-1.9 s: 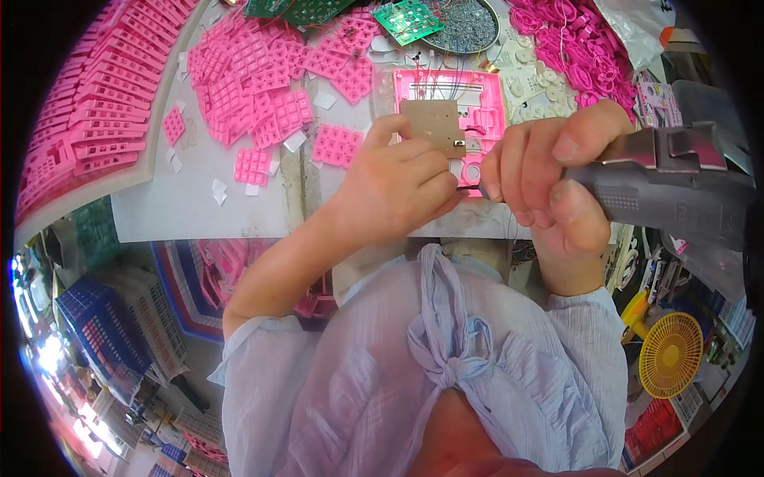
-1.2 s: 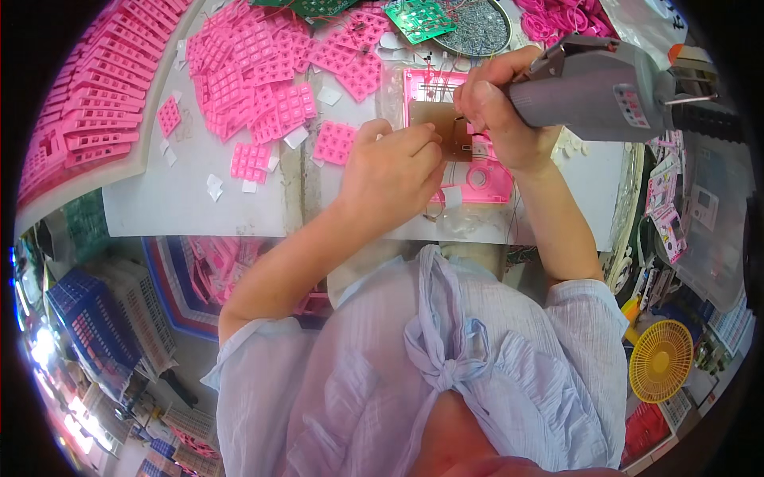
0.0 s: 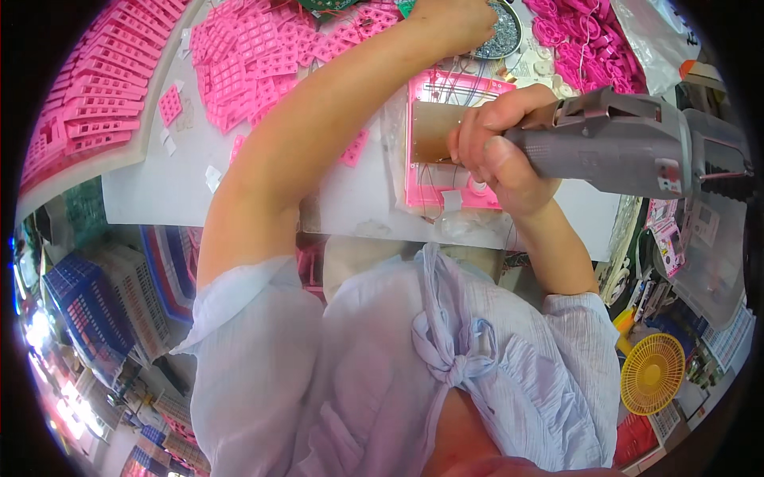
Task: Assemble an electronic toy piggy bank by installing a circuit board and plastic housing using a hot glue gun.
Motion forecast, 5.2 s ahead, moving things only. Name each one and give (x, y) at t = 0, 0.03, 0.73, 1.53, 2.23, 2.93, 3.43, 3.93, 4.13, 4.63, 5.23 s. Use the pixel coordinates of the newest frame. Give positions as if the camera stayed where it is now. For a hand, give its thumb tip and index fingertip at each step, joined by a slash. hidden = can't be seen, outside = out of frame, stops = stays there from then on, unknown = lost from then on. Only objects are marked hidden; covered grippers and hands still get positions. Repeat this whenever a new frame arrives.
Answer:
gray electric screwdriver: (591, 151) (590, 152) (617, 151) (564, 77) (675, 52) stops
small copper contact tab on wires: (452, 200) (452, 200) (452, 200) (452, 200) (452, 200) (441, 175) (442, 163) (441, 161) (439, 158) (449, 170) (427, 177)
left hand: (483, 25)/(476, 23) (483, 25)/(475, 23) (428, 162)/(427, 155) (415, 221)/(404, 204) (349, 160)/(344, 146) (429, 181)/(430, 173) (431, 168)/(432, 163) (420, 167)/(424, 161) (420, 166)/(423, 160) (431, 169)/(436, 160) (426, 166)/(430, 149)
right hand: (483, 142)/(489, 112) (477, 143)/(486, 115) (505, 151)/(512, 107) (442, 76)/(444, 62) (473, 145)/(464, 110) (451, 172)/(451, 162) (448, 169)/(451, 158) (450, 165)/(456, 156) (456, 158)/(459, 149) (455, 176)/(456, 163) (445, 189)/(441, 177)

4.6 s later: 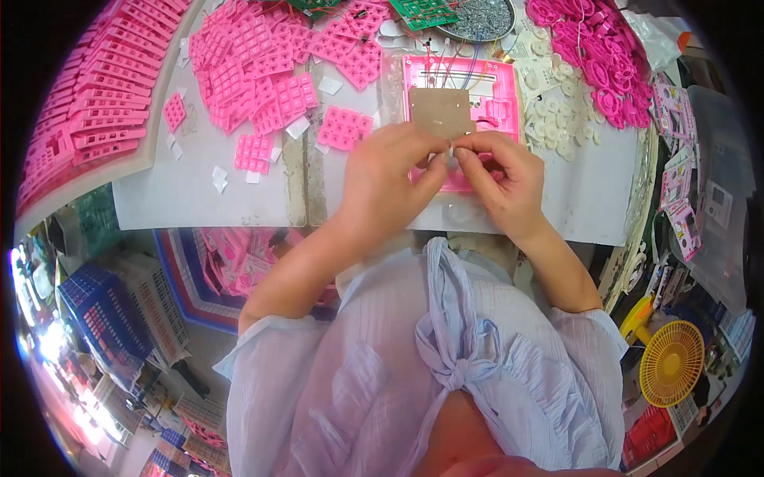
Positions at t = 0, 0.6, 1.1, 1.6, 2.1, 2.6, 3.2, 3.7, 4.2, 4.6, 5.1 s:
small copper contact tab on wires: (451, 154) (429, 163) stops
left hand: (433, 154)/(437, 145) (429, 152)/(432, 135) (429, 160)/(444, 143) (365, 115)/(352, 82) (383, 132)/(373, 125) (402, 118)/(405, 84) (458, 163)/(471, 100) (463, 194)/(473, 182) (453, 203)/(495, 187) (455, 203)/(494, 187) (444, 78)/(436, 62)
right hand: (458, 160)/(458, 147) (449, 174)/(444, 162) (450, 179)/(441, 163) (460, 187)/(449, 169) (447, 181)/(432, 157) (457, 185)/(446, 162) (489, 171)/(481, 143) (499, 195)/(501, 185) (512, 208)/(508, 189) (471, 83)/(483, 82) (463, 75)/(471, 72)

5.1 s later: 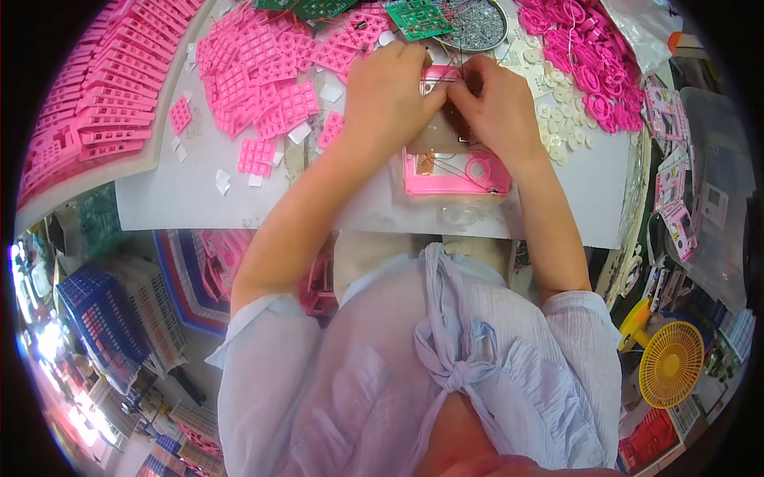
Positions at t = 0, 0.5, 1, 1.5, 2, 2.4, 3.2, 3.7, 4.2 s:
left hand: (438, 87)/(431, 72) (442, 71)/(440, 59) (446, 80)/(445, 71) (458, 93)/(457, 86) (461, 110)/(461, 102) (453, 91)/(452, 84) (458, 96)/(455, 88) (456, 96)/(458, 91) (445, 53)/(439, 46)
right hand: (456, 84)/(464, 81) (448, 124)/(440, 109) (472, 75)/(466, 62) (474, 134)/(480, 132) (480, 132)/(487, 130) (482, 113)/(486, 105) (487, 125)/(481, 112) (487, 126)/(476, 112) (493, 136)/(481, 116)

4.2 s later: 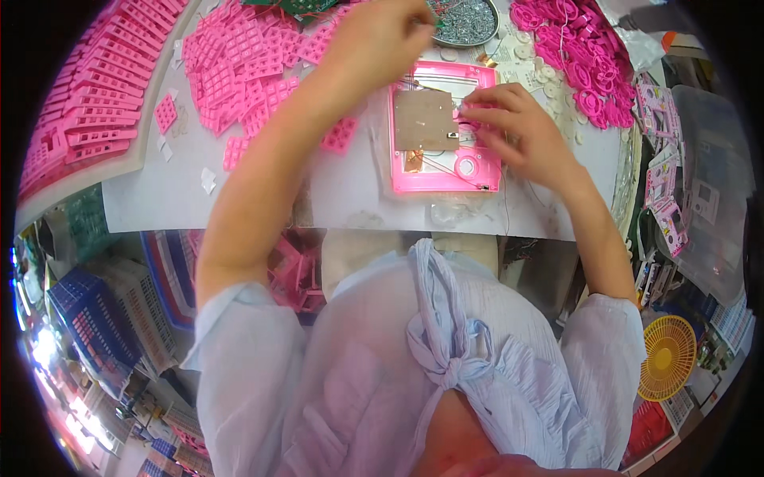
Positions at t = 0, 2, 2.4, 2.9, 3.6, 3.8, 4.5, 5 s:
gray electric screwdriver: (673, 52) (673, 52) (673, 52) (673, 52) (673, 52) (673, 52) (673, 52) (673, 74)
black plastic slot mechanism: hidden outside (464, 118) (444, 115) (434, 108) stops
left hand: (435, 47)/(429, 40) (415, 91)/(413, 84) (417, 101)/(418, 91) (413, 94)/(410, 85) (416, 96)/(414, 87) (418, 98)/(410, 91) (425, 83)/(419, 76) (466, 23)/(455, 23)
right hand: (484, 131)/(472, 110) outside (487, 91)/(481, 86) (469, 98)/(468, 68) (458, 114)/(445, 89) (457, 117)/(445, 96) (486, 105)/(475, 68) unknown

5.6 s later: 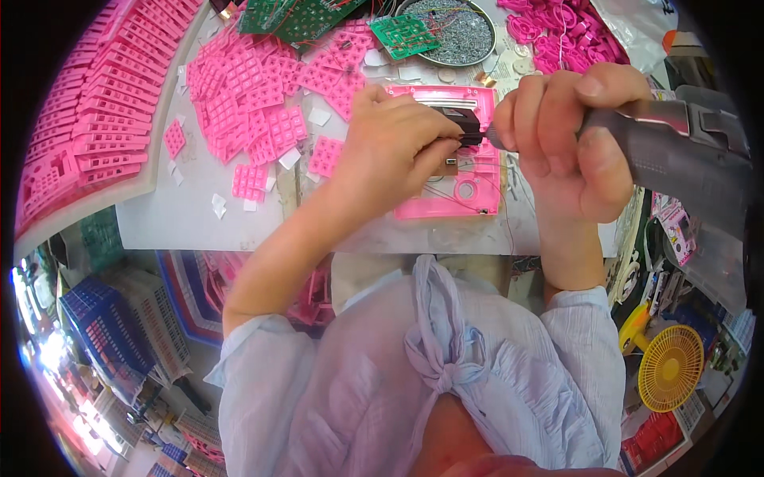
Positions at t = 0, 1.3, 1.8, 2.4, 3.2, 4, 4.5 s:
gray electric screwdriver: (663, 149) (591, 114) (562, 15) (562, 15) (562, 15) hidden hidden
black plastic slot mechanism: (456, 125) (432, 135) (430, 125) (440, 98) stops
left hand: (450, 145)/(452, 137) (431, 156)/(419, 123) (423, 144)/(411, 111) (425, 144)/(414, 93) (427, 147)/(417, 101) (421, 147)/(418, 105) (464, 39)/(454, 38)
right hand: (603, 156)/(587, 65) (448, 105)/(454, 97) (436, 140)/(423, 56) (458, 75)/(474, 75) (468, 110)/(443, 86) (462, 115)/(441, 84) unknown

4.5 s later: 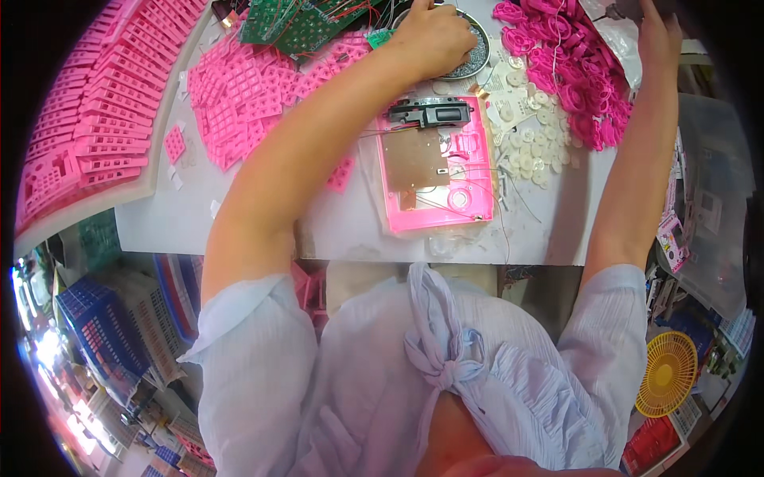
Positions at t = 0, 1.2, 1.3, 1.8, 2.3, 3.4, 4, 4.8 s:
gray electric screwdriver: hidden (644, 162) (646, 151) (581, 57) (563, 2) hidden (583, 7) (583, 7)
black plastic slot mechanism: (427, 113) (427, 113) (427, 113) (427, 113) (449, 114) hidden hidden hidden
left hand: (458, 50)/(448, 49) (448, 166)/(449, 159) (451, 160)/(452, 155) (441, 127)/(439, 113) (442, 126)/(450, 99) (508, 164)/(495, 142) (539, 287)/(537, 269) (411, 181)/(414, 150)

